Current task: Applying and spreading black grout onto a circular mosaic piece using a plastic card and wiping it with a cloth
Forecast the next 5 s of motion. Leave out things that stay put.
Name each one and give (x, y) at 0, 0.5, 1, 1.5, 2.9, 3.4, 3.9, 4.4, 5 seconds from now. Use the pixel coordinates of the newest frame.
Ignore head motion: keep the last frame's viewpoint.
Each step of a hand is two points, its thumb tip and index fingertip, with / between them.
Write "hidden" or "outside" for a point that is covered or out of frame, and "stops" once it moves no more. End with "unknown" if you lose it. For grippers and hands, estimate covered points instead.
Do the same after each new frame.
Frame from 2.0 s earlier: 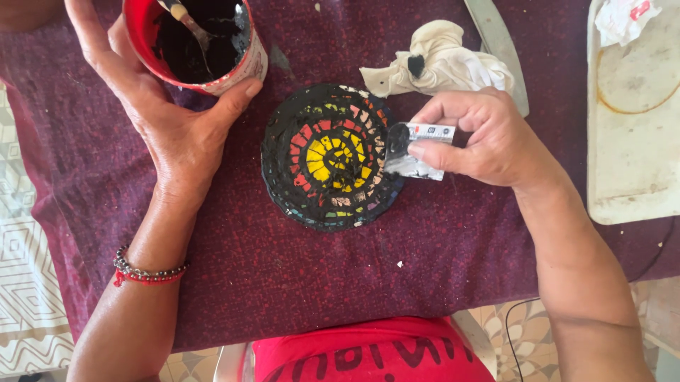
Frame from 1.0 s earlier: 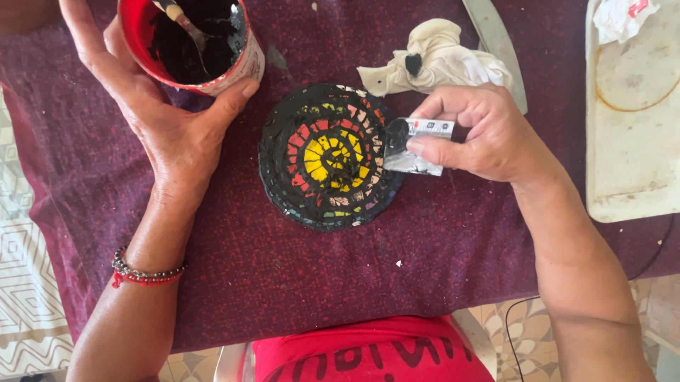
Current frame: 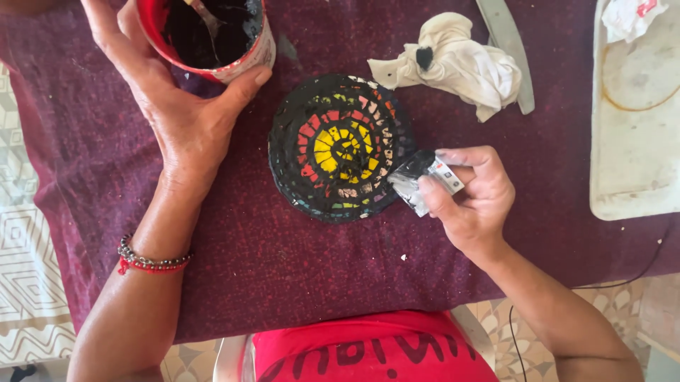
grout-smeared plastic card: (425, 181) (427, 189) (430, 187) (408, 210) (416, 210) (411, 195) (413, 169) (370, 63) (339, 72)
red tub of black grout: (207, 29) (208, 34) (206, 36) (215, 44) (224, 53) (218, 50) (217, 39) stops
left hand: (267, 63)/outside (268, 66)/(108, 0) (267, 67)/(106, 3) (266, 66)/(153, 29) (266, 67)/(160, 35) (267, 66)/(158, 33) (268, 66)/(156, 25) (270, 68)/(150, 18) (268, 70)/(159, 27)
right hand: (425, 180)/(446, 162) (429, 186)/(449, 167) (436, 185)/(459, 166) (405, 212)/(432, 190) (418, 209)/(446, 193) (408, 195)/(436, 175) (419, 166)/(434, 147) (372, 65)/(383, 20) (334, 73)/(338, 32)

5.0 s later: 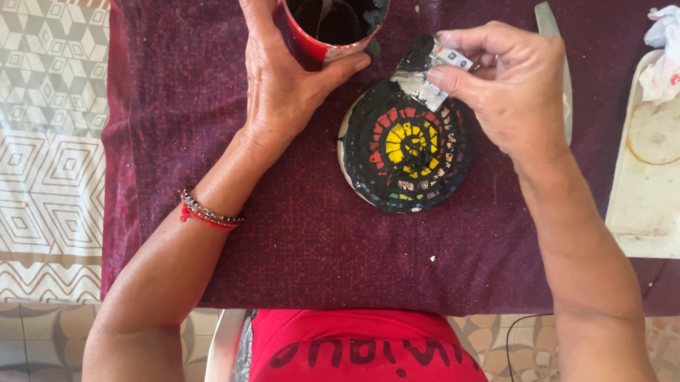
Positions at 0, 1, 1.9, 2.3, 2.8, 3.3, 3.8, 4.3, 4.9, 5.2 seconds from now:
grout-smeared plastic card: (429, 72) (418, 73) (440, 87) (435, 89) (455, 125) (460, 143) (459, 153) (454, 154) (451, 159) (449, 165)
left hand: (365, 57)/outside (364, 57)/outside (363, 58)/outside (364, 58)/outside (363, 57)/outside (361, 58)/outside (367, 70)/outside stops
right hand: (423, 72)/(439, 37) (413, 66)/(422, 38) (437, 73)/(439, 55) (431, 73)/(435, 55) (461, 120)/(470, 98) (471, 137)/(486, 123) (478, 152)/(486, 138) (472, 154)/(482, 139) (469, 161)/(478, 148) (469, 165)/(475, 156)

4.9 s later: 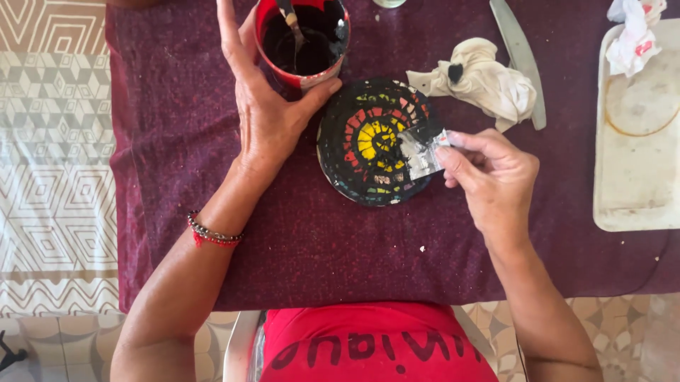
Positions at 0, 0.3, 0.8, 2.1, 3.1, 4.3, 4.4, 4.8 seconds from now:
grout-smeared plastic card: (423, 151) (420, 157) (402, 156) (401, 160) (318, 1) (381, 86) (384, 86) (386, 98)
left hand: (338, 79)/(220, 5) (338, 80)/(215, 4) (341, 87)/(202, 8) (411, 233)/(351, 150) (367, 150)/(297, 76) (352, 212)/(326, 160) stops
right hand: (439, 151)/(447, 138) (439, 154)/(444, 146) (421, 153)/(428, 148) (422, 154)/(428, 156) (344, 2)/(353, 6) (390, 81)/(391, 62) (394, 76)/(395, 59) (397, 88)/(393, 70)

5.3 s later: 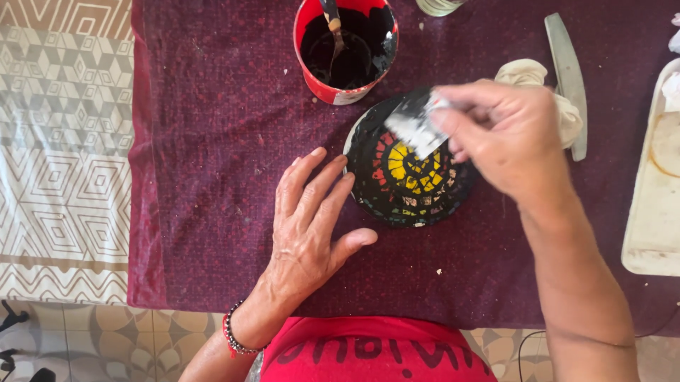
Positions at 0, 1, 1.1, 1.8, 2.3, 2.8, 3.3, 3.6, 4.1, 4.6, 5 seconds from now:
grout-smeared plastic card: (419, 123) (420, 103) (416, 103) (425, 99) (429, 101) (424, 106) (407, 112) (411, 110) (399, 119) (408, 128) (412, 127)
right hand: (434, 113)/(431, 99) (434, 91)/(435, 75) (429, 93)/(432, 76) (439, 85)/(439, 70) (443, 87)/(443, 72) (437, 94)/(436, 78) (419, 101)/(419, 87) (426, 101)/(426, 83) (411, 110)/(412, 89) (419, 115)/(418, 99) (424, 114)/(422, 97)

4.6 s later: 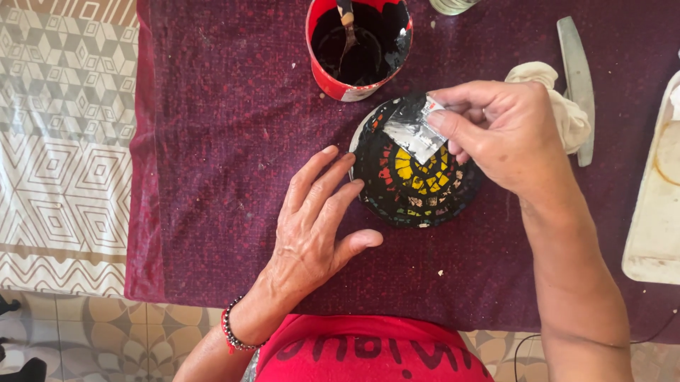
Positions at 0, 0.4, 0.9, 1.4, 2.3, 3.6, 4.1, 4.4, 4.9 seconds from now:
grout-smeared plastic card: (416, 127) (421, 126) (418, 116) (391, 132) (397, 126) (385, 144) (404, 131) (391, 143) (413, 132)
left hand: (380, 240)/(361, 185) (378, 240)/(360, 186) (373, 237)/(355, 185) (372, 238)/(353, 191) (377, 241)/(357, 194) (369, 235)/(338, 198) (367, 241)/(341, 201) stops
right hand: (429, 115)/(428, 98) (434, 114)/(432, 96) (436, 104)/(436, 82) (405, 123)/(399, 104) (409, 113)/(404, 96) (397, 132)/(391, 117) (416, 115)/(412, 100) (400, 132)/(395, 114) (422, 118)/(415, 103)

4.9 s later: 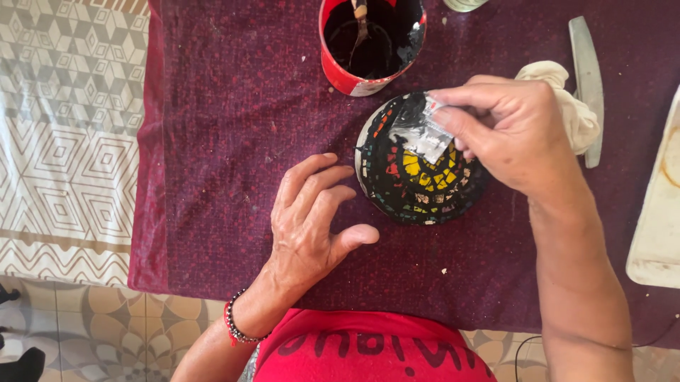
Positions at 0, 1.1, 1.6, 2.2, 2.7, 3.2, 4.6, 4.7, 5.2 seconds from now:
grout-smeared plastic card: (423, 128) (422, 143) (442, 120) (419, 139) (418, 148) (394, 169) (416, 144) (418, 145) (433, 144)
left hand: (377, 238)/(352, 197) (375, 238)/(354, 197) (373, 239)/(353, 197) (373, 208)/(354, 195) (340, 174)/(338, 166) (341, 174)/(340, 169) stops
right hand: (433, 114)/(426, 99) (430, 135)/(425, 118) (454, 105)/(455, 92) (428, 130)/(422, 115) (427, 137)/(422, 120) (396, 160)/(388, 146) (425, 132)/(416, 122) (427, 134)/(420, 123) (439, 134)/(432, 120)

